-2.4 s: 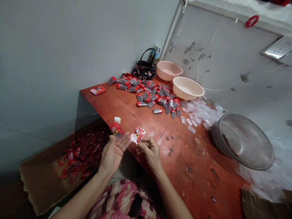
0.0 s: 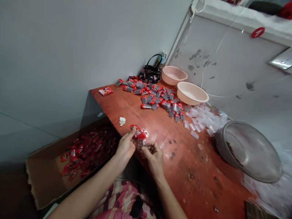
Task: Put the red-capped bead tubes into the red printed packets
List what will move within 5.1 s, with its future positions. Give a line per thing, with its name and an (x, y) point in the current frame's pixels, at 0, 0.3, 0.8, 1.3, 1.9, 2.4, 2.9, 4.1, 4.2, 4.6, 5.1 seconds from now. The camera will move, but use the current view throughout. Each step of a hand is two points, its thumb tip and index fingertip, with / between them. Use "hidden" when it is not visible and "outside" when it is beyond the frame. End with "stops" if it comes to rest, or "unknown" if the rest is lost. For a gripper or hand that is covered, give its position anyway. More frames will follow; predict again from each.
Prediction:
red printed packet: (136, 131) (141, 132) (143, 130) (144, 133) (129, 132) hidden hidden hidden hidden hidden hidden
red-capped bead tube: (142, 141) (143, 142) (144, 143) (146, 141) (133, 137) hidden hidden hidden hidden hidden hidden
left hand: (136, 129)/(136, 130) (142, 132)/(142, 133) (144, 136)/(145, 140) (146, 137)/(148, 141) (128, 138)/(133, 138) (141, 137)/(143, 131) (142, 137)/(143, 130) (140, 130)/(139, 131) (140, 130)/(140, 131) (146, 134)/(146, 136) (148, 137)/(149, 140)
right hand: (144, 147)/(146, 146) (145, 148)/(147, 146) (146, 146)/(147, 146) (148, 143)/(148, 144) (142, 142)/(143, 141) (149, 140)/(148, 142) (148, 134)/(151, 128) (149, 149)/(146, 147) (149, 149)/(146, 146) (149, 148)/(146, 145) (152, 144)/(149, 142)

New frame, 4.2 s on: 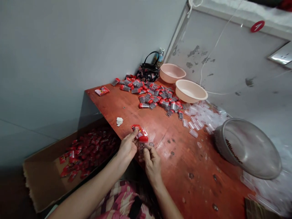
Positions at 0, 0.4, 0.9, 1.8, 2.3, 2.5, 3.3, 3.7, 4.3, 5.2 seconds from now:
red printed packet: (137, 131) (142, 131) (143, 131) (143, 132) (141, 134) (142, 134) (142, 136) (141, 135) (137, 138) hidden
left hand: (138, 130)/(137, 131) (143, 134)/(143, 136) (145, 137)/(147, 140) (142, 138)/(145, 140) (142, 137)/(143, 140) (143, 138)/(144, 139) (143, 140)/(148, 143) (141, 140)/(143, 142) (140, 144)/(142, 146) (139, 138)/(143, 132)
right hand: (146, 149)/(144, 147) (147, 148)/(143, 146) (149, 144)/(146, 142) (149, 145)/(149, 145) (147, 148)/(148, 146) (148, 147)/(148, 147) (149, 147)/(148, 149) (147, 148)/(147, 148) (144, 150)/(145, 146) (147, 149)/(148, 148)

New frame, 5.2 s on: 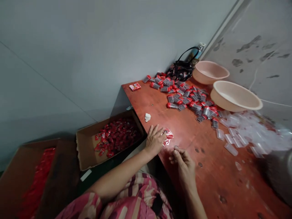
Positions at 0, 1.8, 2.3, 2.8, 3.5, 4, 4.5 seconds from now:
red printed packet: (167, 137) hidden hidden (171, 134) (173, 132) (176, 140) (178, 150)
bunch of red-capped bead tubes: (203, 108) (197, 105) (197, 111) (194, 135) (202, 138) stops
right hand: (175, 152)/(175, 150) (198, 83)/(201, 83) (200, 95)/(200, 94) (195, 117)/(195, 110) (180, 134)/(180, 131) (182, 142)/(184, 134) (199, 144)/(197, 143)

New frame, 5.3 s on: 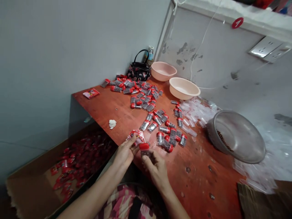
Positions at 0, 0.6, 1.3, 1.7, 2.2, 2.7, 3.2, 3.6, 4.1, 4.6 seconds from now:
red printed packet: (136, 137) (141, 138) (144, 138) (139, 140) hidden hidden hidden hidden hidden hidden
red printed packet: hidden hidden hidden hidden (139, 139) (140, 138) (139, 138) (137, 139) (135, 139) (131, 140)
red-capped bead tube: (160, 139) (160, 139) (160, 139) (160, 139) (160, 139) (160, 139) (160, 139) (160, 139) (161, 138) (167, 149)
left hand: (136, 138)/(136, 137) (143, 142)/(144, 142) (147, 146)/(147, 150) (143, 148)/(144, 151) (124, 148)/(124, 140) (137, 141)/(139, 136) (136, 142)/(136, 135) (136, 142)/(135, 145) (135, 140)/(133, 142) (130, 140)/(131, 140)
right hand: (145, 157)/(144, 153) (145, 155)/(145, 151) (148, 150)/(147, 152) (145, 151)/(146, 149) (146, 149)/(146, 149) (148, 142)/(147, 141) (145, 134)/(147, 130) (143, 136)/(143, 133) (160, 143)/(160, 137) (162, 148)/(163, 143)

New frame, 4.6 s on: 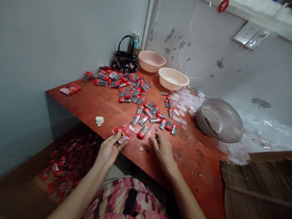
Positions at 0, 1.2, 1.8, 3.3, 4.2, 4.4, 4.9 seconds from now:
red printed packet: (121, 135) (117, 140) (125, 134) (129, 131) (71, 141) hidden hidden
red-capped bead tube: (157, 140) (126, 156) (129, 145) (130, 140) hidden hidden hidden
left hand: (120, 135)/(121, 135) (117, 141)/(117, 139) (124, 137)/(125, 137) (132, 139)/(135, 140) (92, 144)/(100, 140) (121, 142)/(120, 132) (129, 135)/(132, 130)
right hand: (153, 139)/(154, 134) (137, 158)/(140, 153) (136, 149)/(139, 146) (136, 145)/(138, 144) (127, 142)/(127, 145) (134, 142)/(132, 142) (140, 133)/(139, 131)

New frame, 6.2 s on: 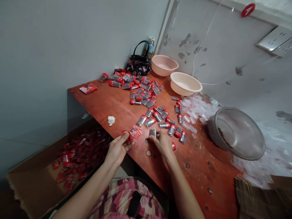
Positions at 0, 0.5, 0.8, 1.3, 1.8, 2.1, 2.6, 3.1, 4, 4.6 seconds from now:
red printed packet: (127, 137) (127, 138) (129, 136) (132, 134) (138, 135) (138, 135) (143, 143) (128, 134) (120, 136) hidden
red-capped bead tube: (152, 134) (151, 136) (140, 144) (137, 145) (141, 146) (142, 143) (146, 150) (102, 162) (99, 152) hidden
left hand: (128, 135)/(129, 135) (127, 135)/(127, 135) (129, 135)/(129, 135) (134, 135)/(135, 135) (139, 140)/(140, 143) (140, 139)/(141, 142) (143, 149)/(136, 156) (131, 140)/(133, 141) (126, 142)/(129, 144) (128, 141)/(128, 132)
right hand: (152, 135)/(157, 133) (155, 137)/(151, 134) (146, 146)/(144, 145) (141, 148)/(140, 147) (142, 146)/(141, 149) (141, 146)/(141, 146) (147, 135)/(145, 129) (138, 146)/(142, 139) unknown

